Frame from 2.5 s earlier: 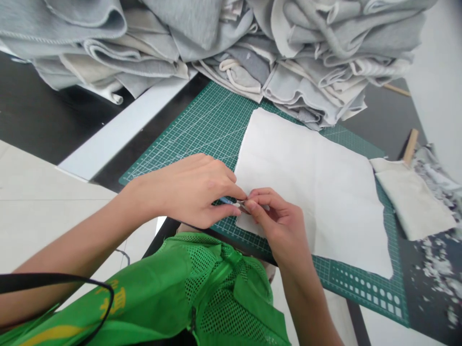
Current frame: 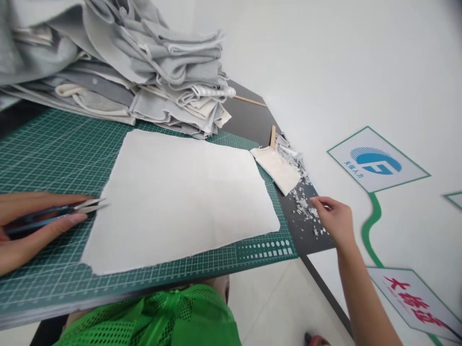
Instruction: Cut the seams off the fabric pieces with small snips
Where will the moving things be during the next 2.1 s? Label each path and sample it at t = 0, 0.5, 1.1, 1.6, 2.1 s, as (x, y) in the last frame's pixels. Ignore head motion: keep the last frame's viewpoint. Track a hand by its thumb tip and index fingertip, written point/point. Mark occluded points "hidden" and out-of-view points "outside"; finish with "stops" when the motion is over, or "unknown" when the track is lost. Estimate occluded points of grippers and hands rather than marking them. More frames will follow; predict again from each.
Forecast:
small blue-handled thread snips: hidden hidden (56, 203) (64, 204) (66, 202)
right hand: (313, 199)/(312, 201) (317, 199)/(318, 197) (181, 230)/(164, 225) (97, 244)/(69, 251) (98, 235)/(81, 241)

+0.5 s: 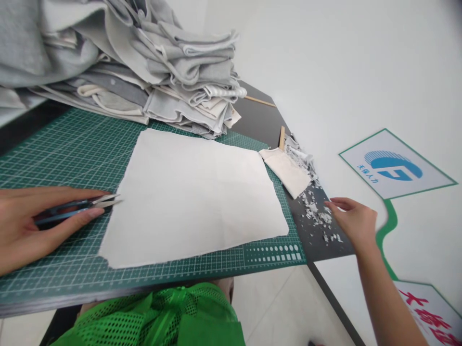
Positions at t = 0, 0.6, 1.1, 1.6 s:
right hand: (330, 204)/(331, 203) (193, 230)/(177, 224) (114, 238)/(88, 244) (114, 230)/(98, 234)

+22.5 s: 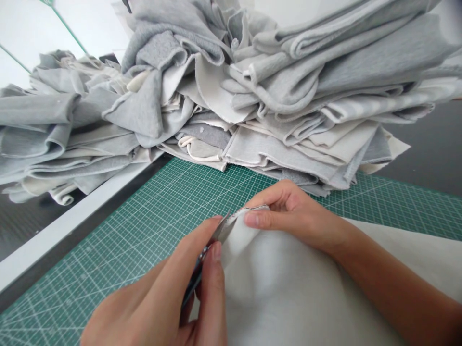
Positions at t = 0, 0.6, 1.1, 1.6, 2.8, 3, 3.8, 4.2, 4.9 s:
small blue-handled thread snips: hidden hidden (211, 249) hidden (160, 258) (146, 242) (221, 234) (212, 234) (216, 232)
white fabric piece: (318, 293) (313, 296) (322, 303) (331, 315) outside outside outside (364, 307) (336, 275)
right hand: (244, 228)/(229, 221) (242, 227)/(232, 226) (248, 222)/(235, 224) (245, 239)/(242, 242) (244, 221)/(238, 221) (239, 221)/(236, 219) (251, 235)/(243, 228) (250, 236)/(240, 231) (247, 237)/(235, 230)

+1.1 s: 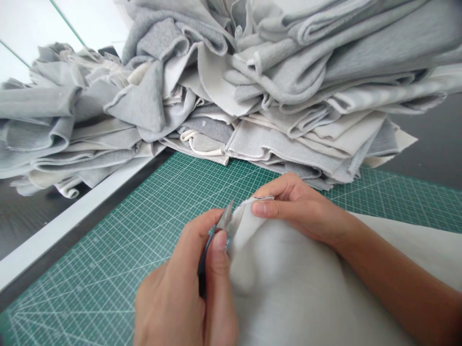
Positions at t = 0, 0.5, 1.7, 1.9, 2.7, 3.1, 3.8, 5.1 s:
small blue-handled thread snips: (216, 238) hidden (166, 245) (152, 230) (225, 224) (216, 224) (220, 223) (225, 226)
white fabric piece: (325, 288) (334, 299) outside outside outside (367, 291) (340, 262) (319, 258)
right hand: (252, 212)/(239, 215) (249, 228)/(246, 232) (248, 211)/(241, 213) (243, 211)/(239, 211) (255, 225)/(247, 219) (254, 226)/(244, 222) (250, 226)/(238, 221) (260, 223)/(247, 239)

